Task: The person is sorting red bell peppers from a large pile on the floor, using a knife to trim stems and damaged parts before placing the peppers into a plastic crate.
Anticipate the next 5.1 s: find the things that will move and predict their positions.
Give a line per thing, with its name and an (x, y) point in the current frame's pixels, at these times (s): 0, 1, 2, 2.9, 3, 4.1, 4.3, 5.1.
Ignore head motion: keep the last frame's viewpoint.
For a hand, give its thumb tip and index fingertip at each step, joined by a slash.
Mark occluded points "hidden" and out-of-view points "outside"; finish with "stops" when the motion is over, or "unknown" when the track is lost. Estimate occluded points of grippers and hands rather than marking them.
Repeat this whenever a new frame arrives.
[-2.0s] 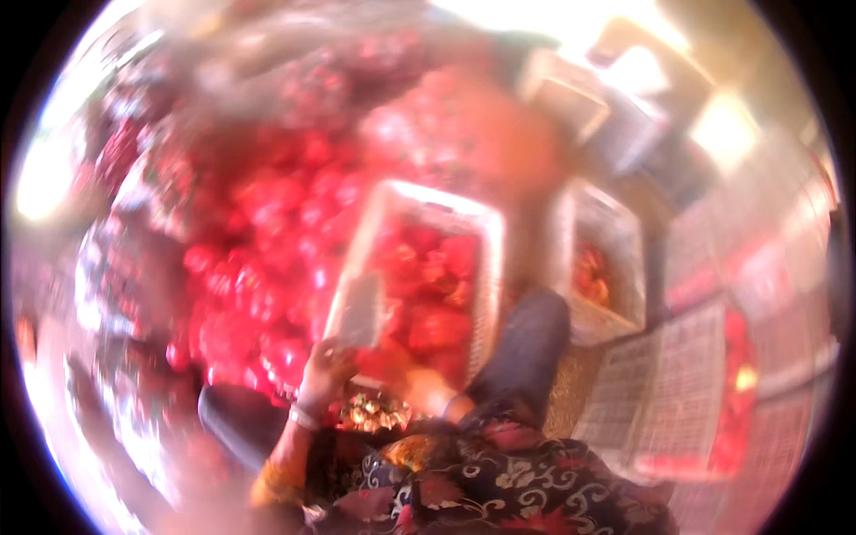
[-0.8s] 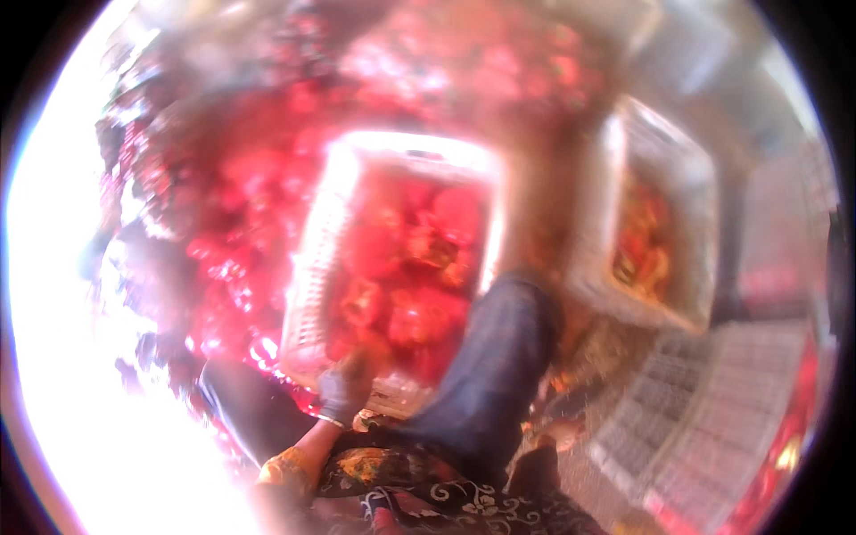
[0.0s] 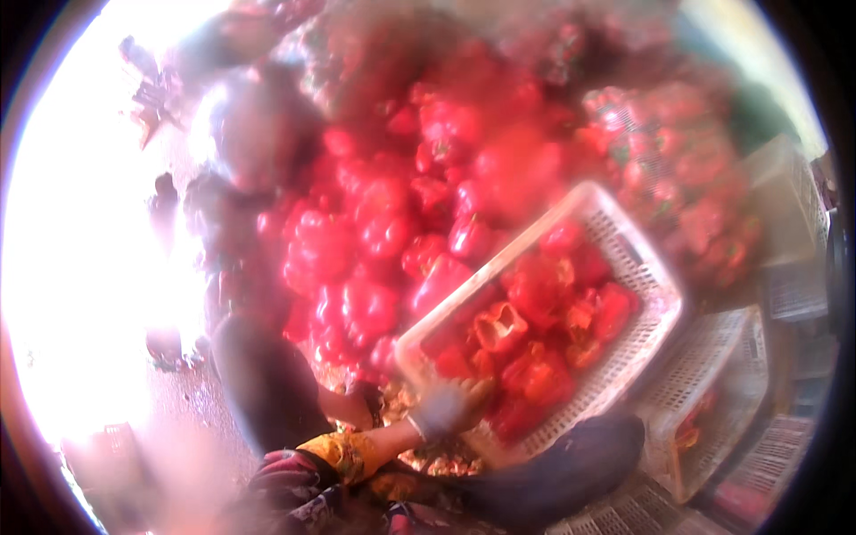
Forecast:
small curved knife: hidden hidden (459, 351) (461, 383) (456, 380) (514, 363) (588, 369) (504, 379)
red bell pepper: hidden (387, 200) (423, 334) (446, 328) (441, 324) (451, 368) (448, 357) (470, 375)
left hand: (480, 399)/(484, 390) (403, 240)/(398, 216) (405, 370)/(407, 297) (436, 349)/(414, 285) (431, 343)/(409, 279) (437, 377)/(467, 369) (444, 355)/(463, 338) (470, 403)/(473, 348)
right hand: (561, 387)/(572, 380) (616, 429)/(627, 420) (434, 379)/(456, 358) (442, 397)/(451, 385) (440, 399)/(451, 385) (483, 408)/(486, 402) (544, 373)/(588, 354) (468, 400)/(475, 396)

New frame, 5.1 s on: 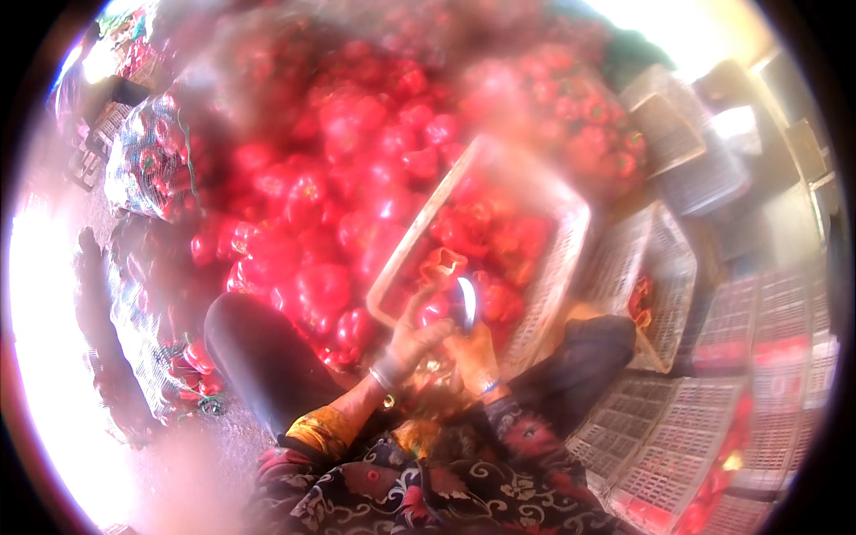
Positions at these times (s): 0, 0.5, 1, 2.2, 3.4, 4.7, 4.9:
small curved knife: (467, 301) (503, 307) (436, 362) hidden (394, 281) (546, 280) (558, 286)
red bell pepper: hidden hidden (313, 254) (313, 264) (373, 307) (376, 314) (392, 294)
left hand: (449, 327)/(430, 286) (419, 281)/(416, 267) (340, 293)/(331, 267) (339, 284)/(290, 245) (381, 287)/(363, 270) (375, 286)/(350, 272) (392, 253)/(369, 238)
right hand: (445, 330)/(448, 328) (478, 330)/(466, 333) (434, 366)/(439, 351) (381, 315)/(383, 309) (395, 304)/(395, 297) (519, 282)/(509, 284) (534, 294)/(524, 295)

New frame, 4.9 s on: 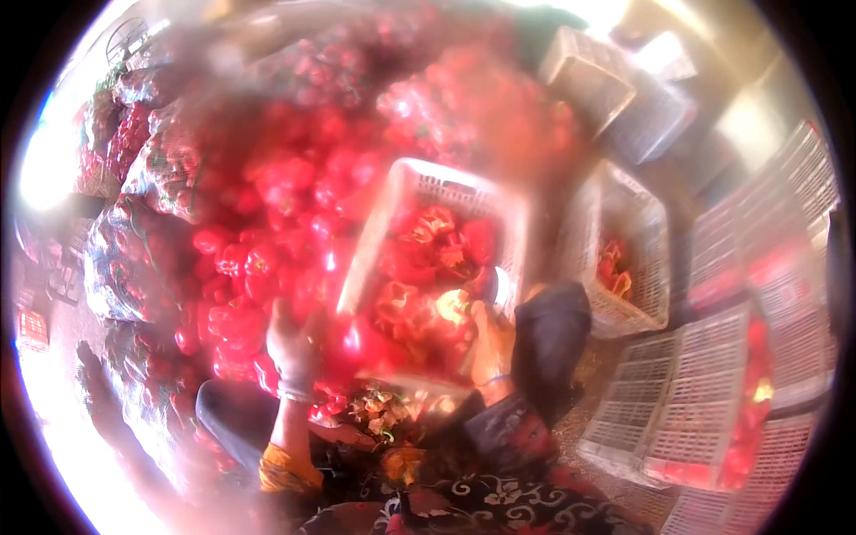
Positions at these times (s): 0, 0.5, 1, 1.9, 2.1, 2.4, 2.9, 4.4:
small curved knife: (503, 288) (475, 286) (554, 286) (392, 370) (394, 365) (385, 356) (460, 293) (397, 307)
red bell pepper: (342, 342) (437, 298) hidden hidden hidden hidden hidden hidden
red bell pepper: hidden hidden hidden (249, 337) (251, 339) (258, 349) (324, 305) hidden
left hand: (330, 306)/(307, 297) (444, 304)/(424, 272) (387, 326)/(380, 307) (231, 337)/(224, 356) (239, 341)/(241, 359) (251, 353)/(248, 363) (336, 320)/(300, 280) (317, 340)/(296, 310)
right hand: (478, 303)/(472, 306) (456, 305)/(452, 301) (515, 299)/(506, 300) (393, 383)/(397, 378) (396, 378)/(400, 376) (387, 370)/(392, 367) (432, 310)/(427, 323) (385, 331)/(383, 329)

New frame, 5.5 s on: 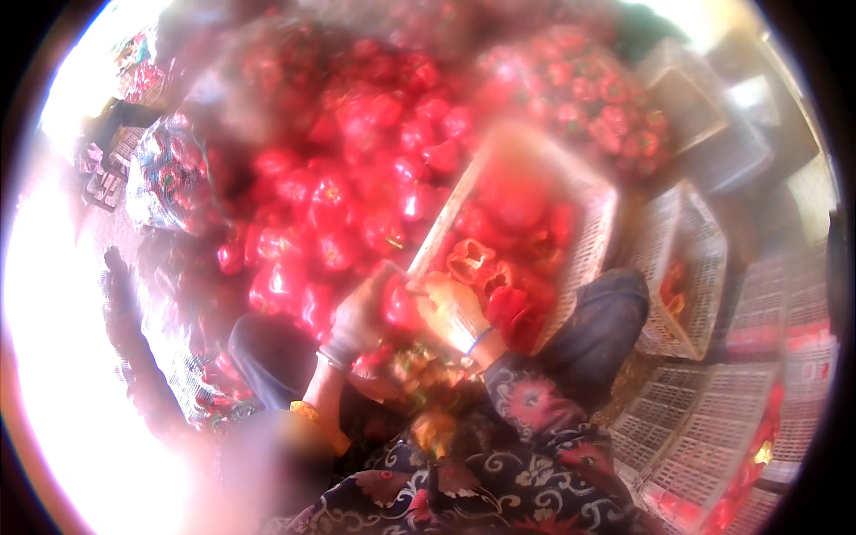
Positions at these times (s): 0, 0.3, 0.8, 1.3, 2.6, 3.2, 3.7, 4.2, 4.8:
small curved knife: (416, 289) (424, 279) (442, 277) (452, 264) (534, 245) (504, 284) (467, 315) (469, 312) (405, 287)
red bell pepper: (400, 302) (409, 300) (407, 286) (422, 286) hidden hidden hidden hidden hidden
red bell pepper: hidden hidden hidden hidden (443, 288) (474, 293) (461, 264) (469, 259) hidden
red bell pepper: hidden hidden hidden hidden hidden hidden hidden (307, 291) (389, 316)
left hand: (413, 329)/(400, 274) (415, 291)/(401, 263) (396, 264)/(397, 269) (391, 256)/(394, 265) (402, 253)/(407, 262) (463, 300)/(460, 293) (422, 289)/(419, 276) (332, 304)/(308, 301) (393, 341)/(371, 283)
right hand: (424, 298)/(418, 288) (432, 308)/(429, 295) (427, 301)/(440, 313) (440, 277)/(437, 284) (503, 262)/(497, 256) (475, 305)/(483, 291) (468, 341)/(469, 328) (458, 328)/(458, 326) (401, 304)/(412, 302)

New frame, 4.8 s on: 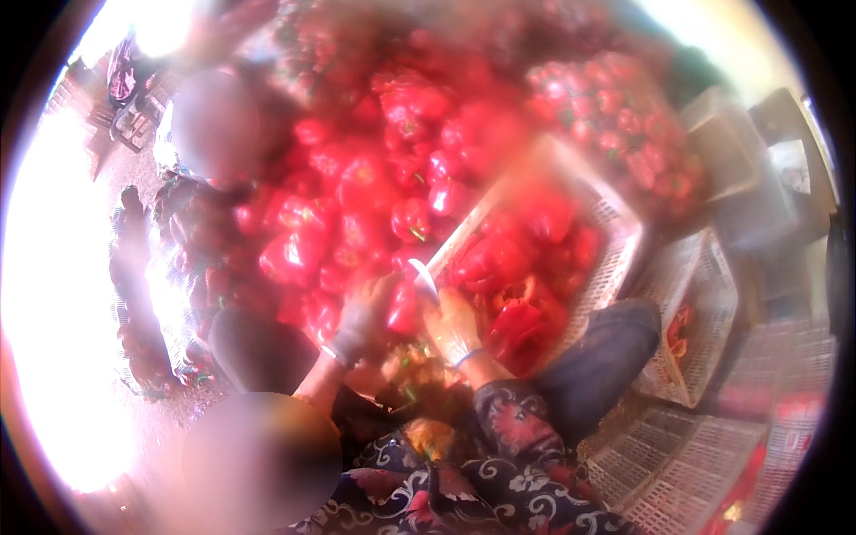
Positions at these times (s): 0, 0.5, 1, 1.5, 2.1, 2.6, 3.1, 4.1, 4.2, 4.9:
small curved knife: (425, 280) (430, 280) (458, 296) (533, 287) (546, 291) (558, 294) (468, 321) (452, 279) (454, 276) (458, 274)
red bell pepper: (403, 305) (413, 294) (406, 275) (404, 279) (531, 308) (490, 266) (498, 262) hidden hidden hidden
red bell pepper: hidden hidden hidden hidden hidden hidden (361, 276) (415, 305) (418, 304) (425, 284)
left hand: (402, 330)/(393, 269) (408, 282)/(401, 270) (411, 267)/(404, 261) (395, 265)/(401, 265) (549, 308)/(532, 262) (479, 313)/(479, 272) (379, 283)/(359, 279) (416, 300)/(394, 262) (423, 302)/(400, 260) (415, 259)/(408, 261)
right hand: (419, 296)/(429, 296) (424, 313)/(426, 307) (441, 309)/(446, 310) (512, 289)/(506, 283) (560, 313)/(554, 302) (530, 308)/(517, 311) (463, 338)/(463, 328) (444, 298)/(442, 301) (445, 301)/(442, 303) (439, 293)/(437, 303)

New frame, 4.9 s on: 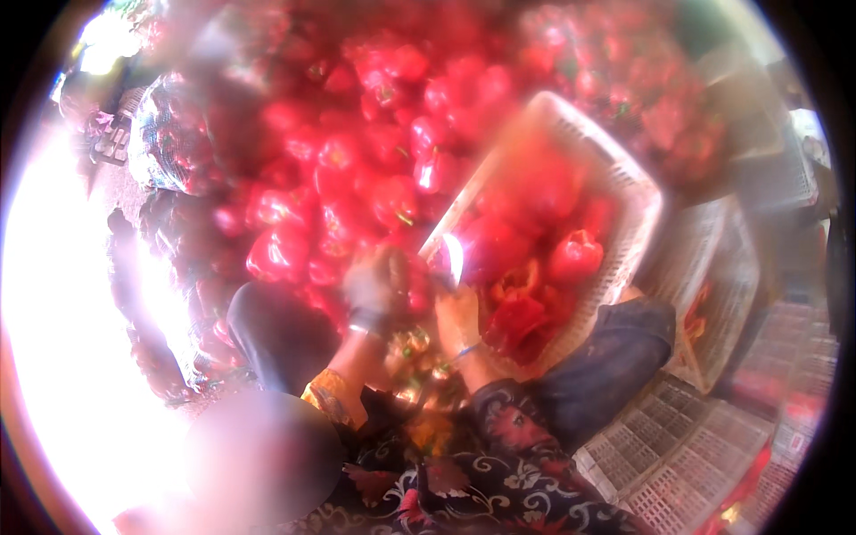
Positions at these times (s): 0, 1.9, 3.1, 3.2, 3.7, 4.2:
small curved knife: (453, 258) (437, 342) (457, 307) (466, 289) (428, 258) (431, 263)
red bell pepper: hidden hidden (322, 221) (337, 250) (396, 312) (399, 279)
left hand: (399, 255)/(393, 255) (416, 201)/(426, 193) (327, 231)/(304, 211) (355, 261)/(332, 224) (413, 317)/(395, 268) (389, 254)/(391, 267)
right hand: (434, 283)/(434, 291) (426, 365)/(429, 355) (440, 319)/(447, 312) (445, 308)/(451, 299) (420, 287)/(418, 279) (419, 294)/(426, 296)

